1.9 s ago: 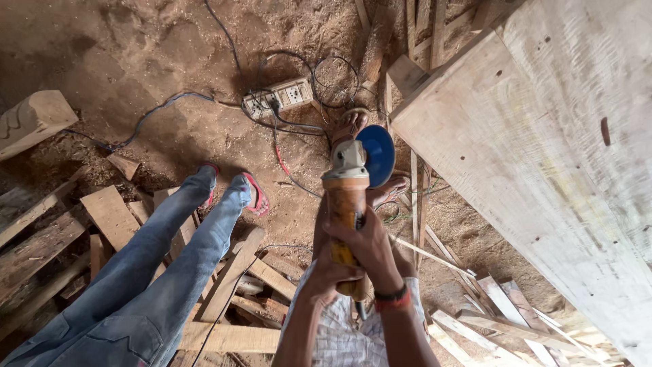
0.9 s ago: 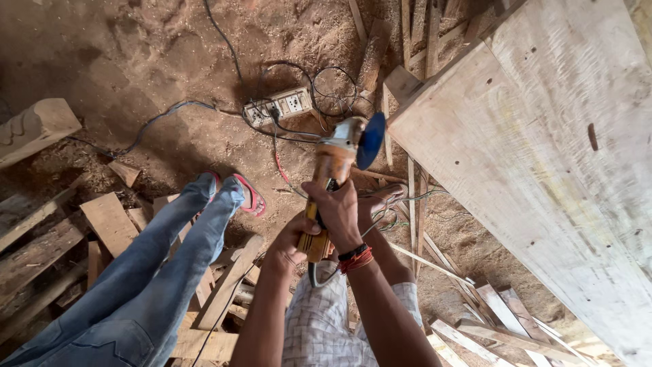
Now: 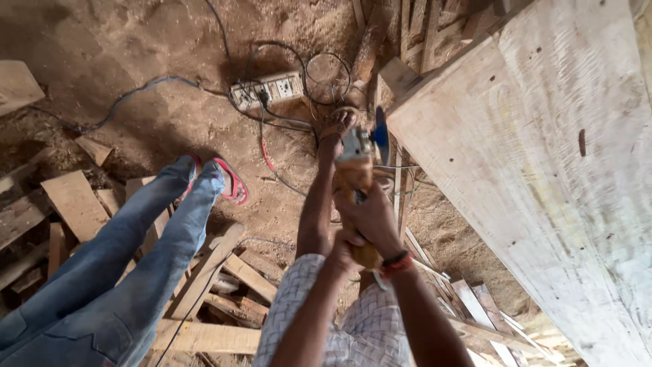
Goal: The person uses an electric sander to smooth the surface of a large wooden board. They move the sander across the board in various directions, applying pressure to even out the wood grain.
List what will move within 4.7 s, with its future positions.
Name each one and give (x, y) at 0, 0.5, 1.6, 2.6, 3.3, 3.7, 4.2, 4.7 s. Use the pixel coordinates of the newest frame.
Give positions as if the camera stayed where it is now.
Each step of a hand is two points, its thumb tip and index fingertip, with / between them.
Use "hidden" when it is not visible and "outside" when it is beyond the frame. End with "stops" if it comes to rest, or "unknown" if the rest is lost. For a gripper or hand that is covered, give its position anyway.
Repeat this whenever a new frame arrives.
yellow electric sander with blue disc: (356, 178) (382, 180) (379, 182) (420, 221) (416, 209) (511, 274) (481, 260) (534, 240)
left hand: (360, 241)/(375, 222) (404, 243)/(420, 220) (406, 253)/(406, 234) (440, 283)/(416, 246) (394, 262)/(383, 237) (465, 298)/(457, 272) (449, 296)/(443, 278) (480, 308)/(463, 262)
right hand: (340, 200)/(357, 191) (377, 214)/(391, 186) (381, 224)/(384, 196) (423, 263)/(404, 230) (423, 245)/(436, 230) (501, 277)/(507, 276) (472, 295)/(479, 267) (523, 265)/(519, 246)

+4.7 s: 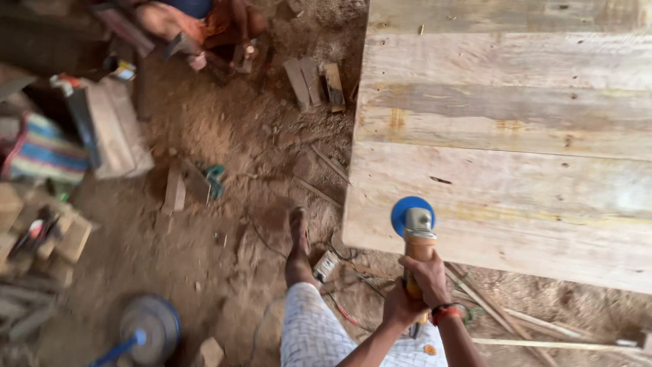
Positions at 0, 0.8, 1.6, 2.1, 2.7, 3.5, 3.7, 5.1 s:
yellow electric sander with blue disc: (418, 245) (363, 197) (397, 209) (419, 195) (381, 163) (390, 155) (456, 157) (404, 150)
left hand: (438, 303)/(412, 283) (363, 234)/(354, 226) (375, 247)/(367, 235) (357, 249)/(352, 238) (328, 220)/(324, 217) (346, 183)/(346, 193) stops
right hand: (403, 259)/(415, 253) (345, 206)/(365, 203) (372, 210)/(384, 211) (401, 196)/(411, 193) (371, 175)/(387, 169) (383, 170)/(395, 163) (439, 167)/(446, 163) (396, 166)/(408, 158)

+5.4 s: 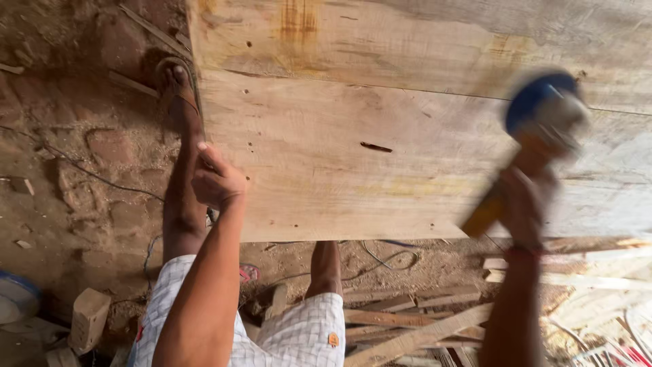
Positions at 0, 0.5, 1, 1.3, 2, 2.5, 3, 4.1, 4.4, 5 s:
yellow electric sander with blue disc: (532, 153) (422, 123) (299, 90) (420, 60) (333, 61) (274, 28) (277, 102) (265, 123) (350, 173) (233, 177)
left hand: (202, 141)/(215, 152) (203, 142)/(218, 158) (209, 146)/(223, 159) (216, 150)/(229, 161) (221, 153)/(238, 171) (208, 149)/(229, 162) (212, 163)/(225, 165) (201, 170)/(215, 168) (186, 199)/(203, 202) (178, 210)/(205, 211)
right hand: (518, 175)/(533, 173) (524, 213)/(547, 204) (309, 134)/(325, 98) (389, 92)/(398, 82) (305, 102)/(325, 76) (252, 77)/(273, 41) (254, 142)/(276, 110) (241, 162)/(256, 145) (322, 192)/(333, 184) (230, 207)/(263, 178)

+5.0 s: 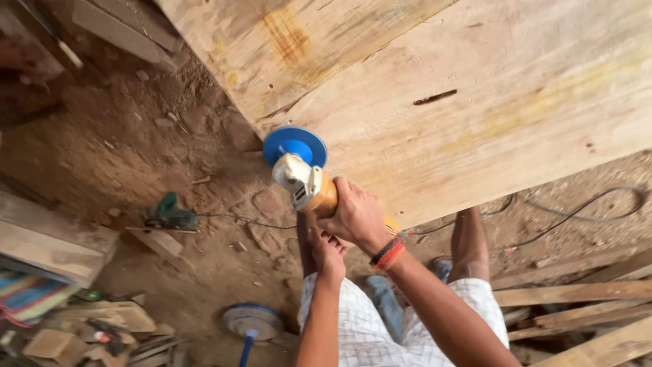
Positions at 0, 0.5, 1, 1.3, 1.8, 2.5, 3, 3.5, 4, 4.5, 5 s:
yellow electric sander with blue disc: (317, 189) (396, 129) (428, 121) (461, 89) (363, 174) (373, 193) (348, 196) (359, 200) (513, 169) (477, 112) outside
left hand: (313, 230)/(334, 224) (333, 220)/(342, 225) (325, 217)/(334, 213) (324, 216)/(334, 212) (330, 232)/(344, 229) (337, 237)/(346, 233) (338, 231)/(353, 221) (339, 227)/(354, 217) (312, 221)/(320, 216) (278, 146)/(253, 163) (318, 80)/(276, 111)
right hand: (325, 214)/(341, 179) (369, 161)/(386, 137) (411, 150)/(412, 136) (435, 103)/(446, 85) (351, 201)/(376, 179) (361, 214)/(386, 187) (341, 216)/(366, 188) (349, 225)/(375, 198) (474, 189)/(490, 174) (464, 152)/(497, 114) (595, 14)/outside

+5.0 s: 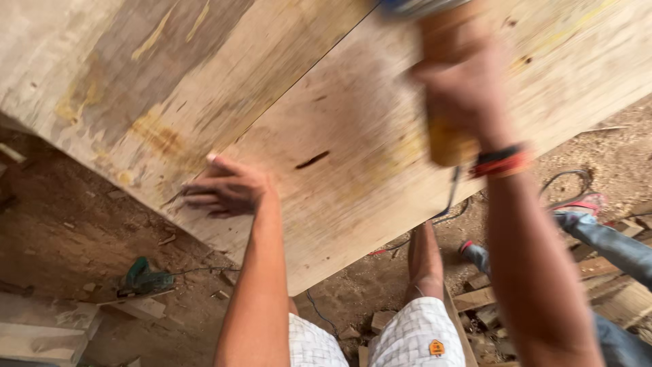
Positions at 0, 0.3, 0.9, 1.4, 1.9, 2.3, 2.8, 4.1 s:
yellow electric sander with blue disc: (451, 41) (345, 51) outside outside outside outside outside outside
left hand: (211, 155)/(179, 190) (212, 156)/(180, 189) (219, 158)/(186, 192) (219, 154)/(186, 189) (221, 154)/(190, 189) (225, 153)/(189, 188) stops
right hand: (409, 75)/(425, 45) (350, 100)/(364, 48) outside outside outside outside outside outside

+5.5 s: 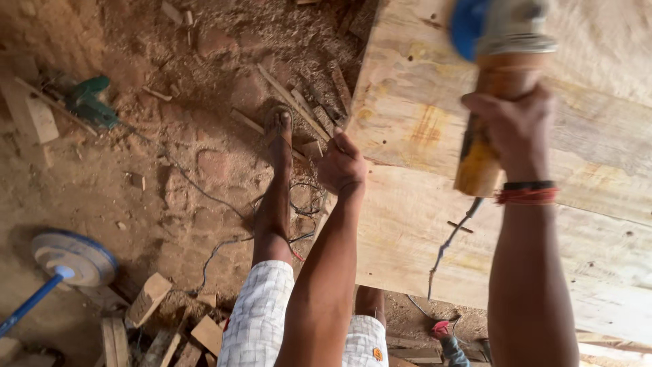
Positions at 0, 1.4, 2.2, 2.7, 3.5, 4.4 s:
yellow electric sander with blue disc: (504, 73) (502, 19) (557, 0) outside outside outside
right hand: (469, 97)/(488, 82) (469, 43)/(491, 27) outside outside (433, 1)/outside (474, 15)/(489, 9)

